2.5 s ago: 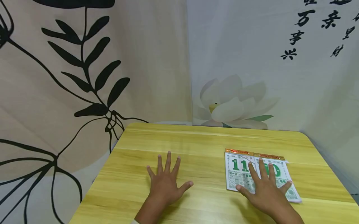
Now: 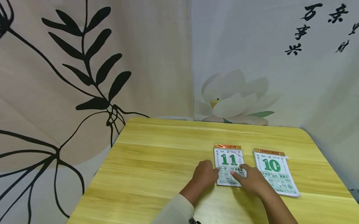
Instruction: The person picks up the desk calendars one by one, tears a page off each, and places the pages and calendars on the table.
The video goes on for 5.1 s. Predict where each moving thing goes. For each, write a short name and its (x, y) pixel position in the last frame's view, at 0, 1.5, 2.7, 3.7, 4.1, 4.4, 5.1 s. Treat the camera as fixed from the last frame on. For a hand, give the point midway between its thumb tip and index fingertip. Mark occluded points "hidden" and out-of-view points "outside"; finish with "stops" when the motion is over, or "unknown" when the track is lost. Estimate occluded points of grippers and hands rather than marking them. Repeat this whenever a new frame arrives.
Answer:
tear-off calendar with red-gold binding: (229, 166) (229, 163) (224, 160) (219, 165) (213, 161) (208, 159) (207, 162)
calendar page with green 11: (229, 167) (229, 164) (224, 161) (219, 167) (213, 162) (208, 160) (208, 161)
left hand: (213, 171) (213, 168) (201, 143) (201, 141) (196, 137) (191, 135) (191, 138)
right hand: (231, 168) (235, 162) (231, 160) (225, 164) (214, 167) (199, 175) (202, 173)

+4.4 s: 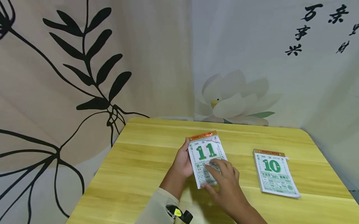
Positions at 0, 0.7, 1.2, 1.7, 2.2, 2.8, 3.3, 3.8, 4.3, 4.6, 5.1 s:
calendar page with green 11: (208, 161) (208, 161) (209, 159) (211, 160) (212, 161) (208, 159) (205, 155) (206, 154) (206, 153) (206, 152) (215, 153)
left hand: (191, 135) (191, 138) (189, 138) (190, 138) (190, 138) (189, 140) (188, 141) (189, 141) (188, 142) (186, 142) (183, 142)
right hand: (199, 176) (202, 173) (209, 170) (203, 170) (197, 177) (198, 170) (204, 161) (208, 159) (212, 159) (213, 160) (216, 160)

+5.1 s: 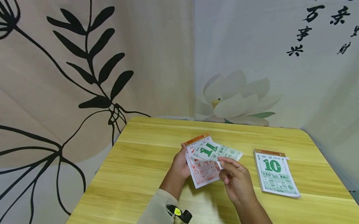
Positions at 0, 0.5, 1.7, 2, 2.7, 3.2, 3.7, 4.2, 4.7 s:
tear-off calendar with red-gold binding: (203, 162) (200, 160) (181, 166) (176, 169) (172, 171) (170, 169) (170, 166) stops
calendar page with green 11: (216, 152) (214, 150) (223, 154) (217, 152) (213, 150) (205, 158) (201, 162) (199, 165) (199, 165)
left hand: (184, 141) (180, 141) (167, 144) (165, 146) (166, 149) (162, 150) (158, 146) stops
right hand: (217, 159) (222, 158) (219, 151) (213, 149) (203, 149) (188, 164) (182, 176) (181, 180) (185, 182)

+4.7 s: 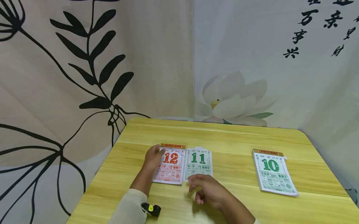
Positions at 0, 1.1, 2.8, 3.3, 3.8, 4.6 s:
left hand: (159, 146) (186, 156) (225, 178) stops
right hand: (185, 181) (218, 163) (267, 163) unknown

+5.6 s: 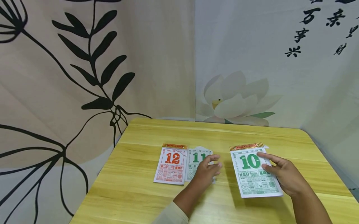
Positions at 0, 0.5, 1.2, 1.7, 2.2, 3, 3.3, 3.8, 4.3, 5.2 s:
tear-off calendar with red-gold binding: (255, 170) (237, 179) (225, 175) (220, 170) (213, 163) (212, 162) (212, 161) (213, 165) (211, 162) (210, 162)
calendar page with green 10: (255, 172) (237, 181) (225, 177) (220, 172) (213, 165) (213, 163) (213, 163) (208, 158) (210, 161) (212, 160)
left hand: (218, 160) (214, 155) (207, 150) (201, 145) (193, 141) (192, 140) (191, 141) (193, 144) (190, 142) (189, 143)
right hand: (254, 157) (235, 164) (226, 163) (222, 163) (218, 168) (217, 171) (223, 165) (218, 166) (218, 164) (203, 174)

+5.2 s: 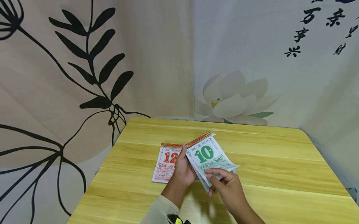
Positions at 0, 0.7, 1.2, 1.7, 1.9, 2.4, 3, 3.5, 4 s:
tear-off calendar with red-gold binding: (209, 162) (209, 164) (209, 165) (211, 165) (212, 166) (206, 165) (216, 171) (221, 169) hidden
calendar page with green 10: (210, 160) (208, 156) (209, 149) (212, 149) (215, 148) (241, 141) (245, 148) (258, 153) hidden
left hand: (188, 142) (189, 143) (190, 144) (191, 144) (190, 145) (185, 144) (205, 156) (211, 153) unknown
right hand: (202, 174) (210, 161) (220, 154) (228, 150) (233, 149) (255, 145) (258, 147) (265, 150) unknown

